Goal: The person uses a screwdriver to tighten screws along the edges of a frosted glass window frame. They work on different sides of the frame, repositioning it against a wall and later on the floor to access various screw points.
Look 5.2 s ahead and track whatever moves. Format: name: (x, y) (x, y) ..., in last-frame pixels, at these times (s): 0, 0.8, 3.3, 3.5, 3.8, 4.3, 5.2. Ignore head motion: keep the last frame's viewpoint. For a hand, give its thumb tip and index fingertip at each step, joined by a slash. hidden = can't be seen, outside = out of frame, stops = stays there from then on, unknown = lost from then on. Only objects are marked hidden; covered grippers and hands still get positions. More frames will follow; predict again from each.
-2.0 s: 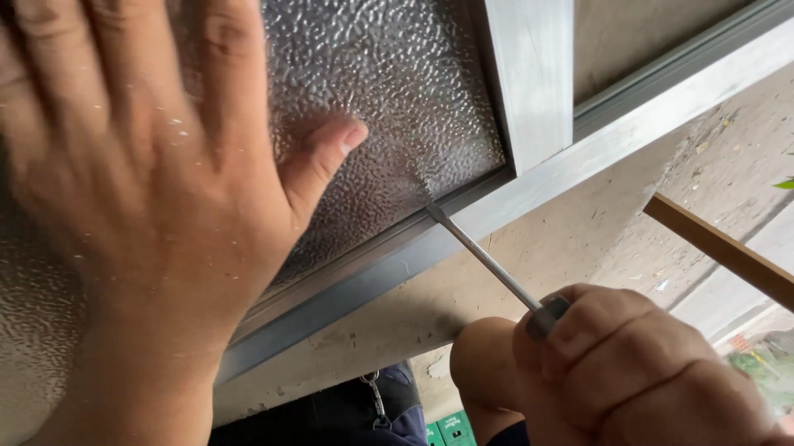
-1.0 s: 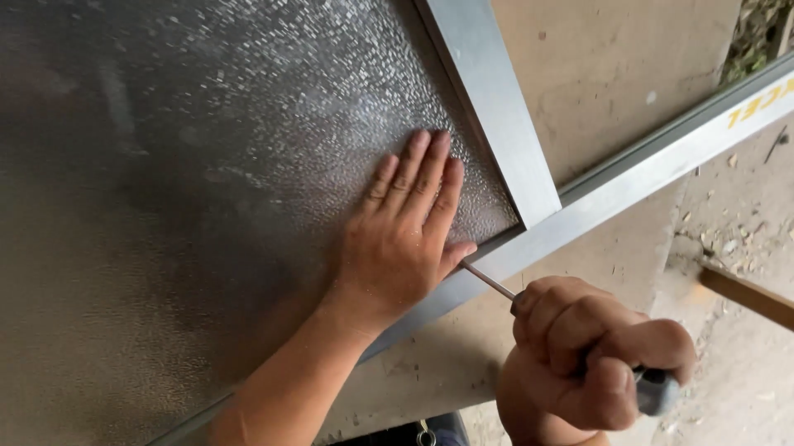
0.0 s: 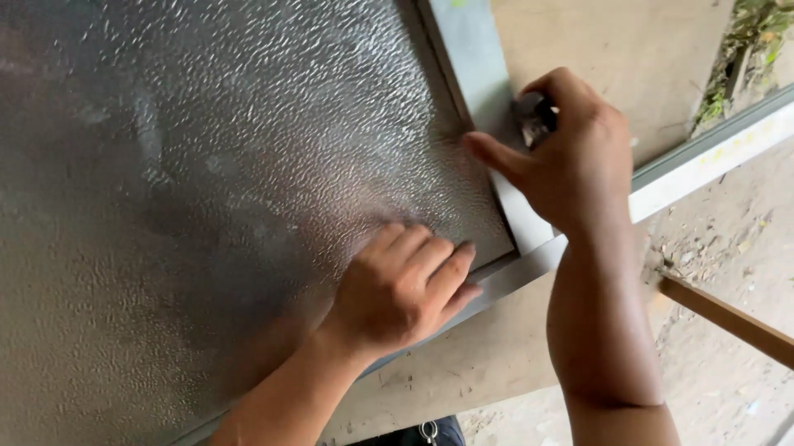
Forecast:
flathead screwdriver with dark handle: (535, 119) (563, 209) hidden hidden hidden (652, 413) outside
aluminum frame with frosted textured panel: (211, 136) (243, 153) outside outside outside (30, 267) (22, 380)
left hand: (486, 285)/(469, 253) (463, 378)/(466, 370) unknown
right hand: (470, 141)/(532, 114) (501, 183)/(496, 178) outside outside outside (605, 397)/(605, 358) outside

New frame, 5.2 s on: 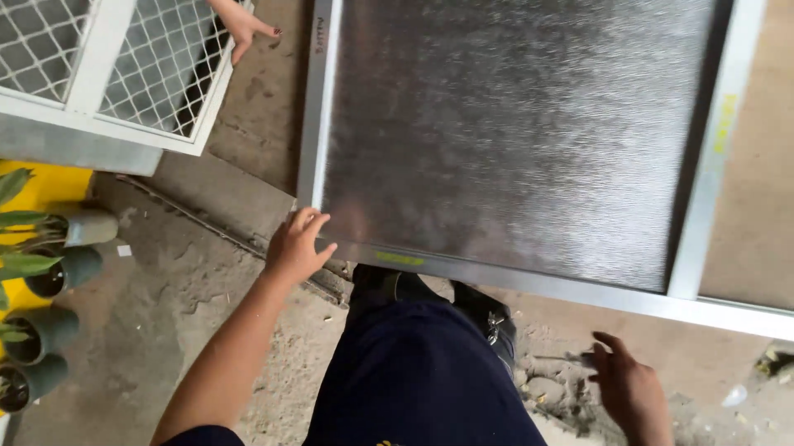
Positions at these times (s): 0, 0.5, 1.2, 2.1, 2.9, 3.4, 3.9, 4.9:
flathead screwdriver with dark handle: (588, 359) (423, 349) (294, 428) (174, 292) (143, 215) (141, 144) (167, 127) (282, 39)
left hand: (332, 246)/(327, 219) (274, 219)/(287, 186) (225, 236)/(249, 207) (140, 68)/(156, 54) (250, 35)/(279, 24) (308, 13)/(333, 6) outside outside
right hand: (597, 350)/(593, 336) (426, 357)/(439, 347) (295, 441)/(312, 429) (162, 303)/(185, 297) (131, 218)/(150, 213) (125, 142)/(151, 149) (145, 126)/(167, 126) (270, 25)/(274, 32)

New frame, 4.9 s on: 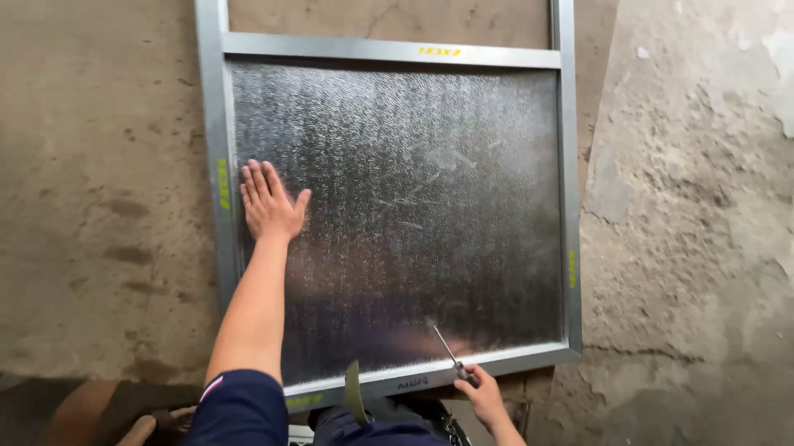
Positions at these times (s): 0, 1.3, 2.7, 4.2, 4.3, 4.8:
flathead screwdriver with dark handle: (460, 369) (452, 369) (450, 367) (457, 367) (449, 339) (257, 172)
left hand: (308, 189)/(262, 162) (298, 132)/(254, 106) (299, 188)/(253, 168) (285, 362)/(247, 344) (261, 336)/(219, 322) (241, 157)/(175, 150)
right hand: (455, 382)/(457, 378) (447, 379)/(451, 382) (446, 375)/(450, 378) (462, 380)/(456, 366) (458, 354)/(451, 332) (253, 154)/(258, 142)

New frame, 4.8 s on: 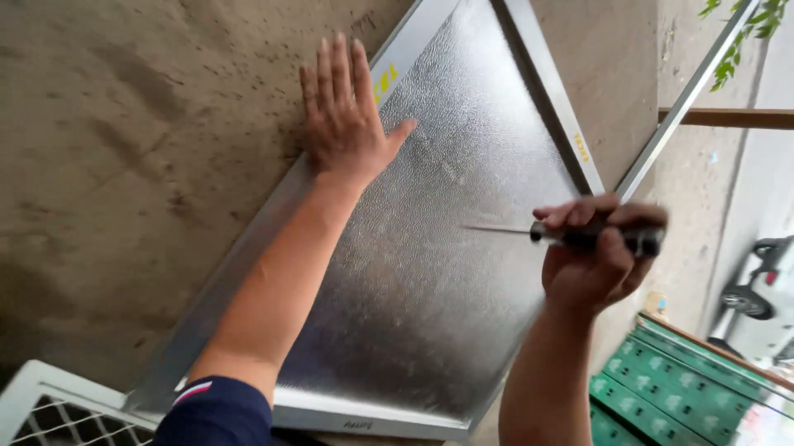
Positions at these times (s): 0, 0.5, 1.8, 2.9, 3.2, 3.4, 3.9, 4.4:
flathead screwdriver with dark handle: (558, 233) (456, 49) (444, 70) (433, 73) (445, 74) (439, 80) (466, 82) (478, 98)
left hand: (417, 121)/(355, 41) (390, 104)/(355, 53) (422, 179)/(426, 122) (427, 176)/(425, 114) (427, 174)/(423, 112) (427, 174)/(422, 111) (426, 169)/(424, 110) (428, 175)/(422, 112)
right hand: (607, 232)/(615, 221) (517, 24)/(494, 6) (442, 71)/(504, 85) (465, 78)/(481, 97) (450, 66)/(497, 98) (452, 78)/(495, 101) (462, 112)/(486, 95) (471, 168)/(494, 72)

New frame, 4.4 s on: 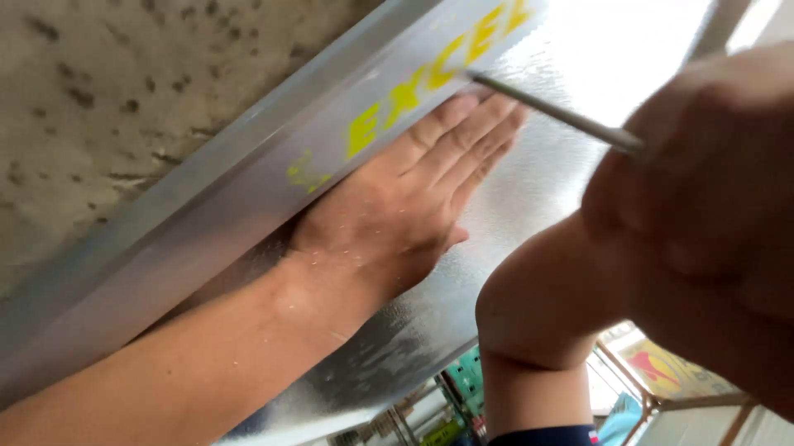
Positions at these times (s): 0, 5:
left hand: (471, 235)/(521, 128) (530, 188)/(569, 72)
right hand: (552, 263)/(707, 116) outside/(793, 14)

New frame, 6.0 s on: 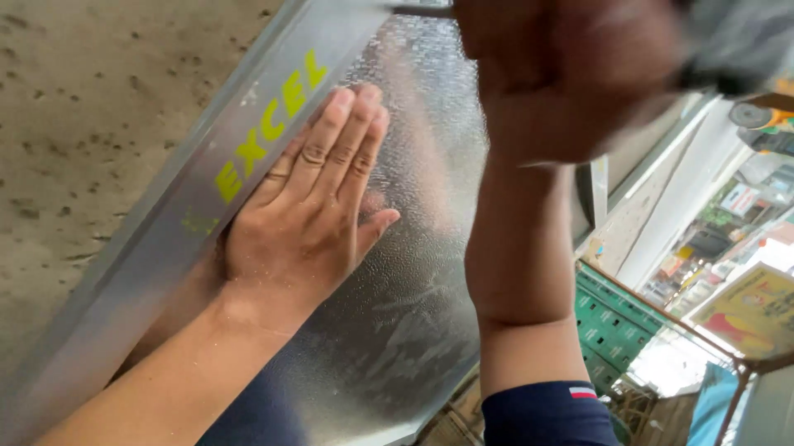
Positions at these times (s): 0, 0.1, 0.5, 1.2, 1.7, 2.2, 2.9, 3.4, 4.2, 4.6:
flathead screwdriver with dark handle: (521, 19) (529, 16) (737, 328) outside outside outside outside outside outside outside
left hand: (401, 208)/(382, 110) (398, 212)/(374, 111) (404, 222)/(377, 123) outside outside outside (415, 440)/(444, 392) (477, 324)/(500, 277) (482, 343)/(513, 316) (460, 346)/(492, 317)
right hand: (563, 20)/(554, 47) (502, 23)/(499, 61) outside outside outside outside outside unknown

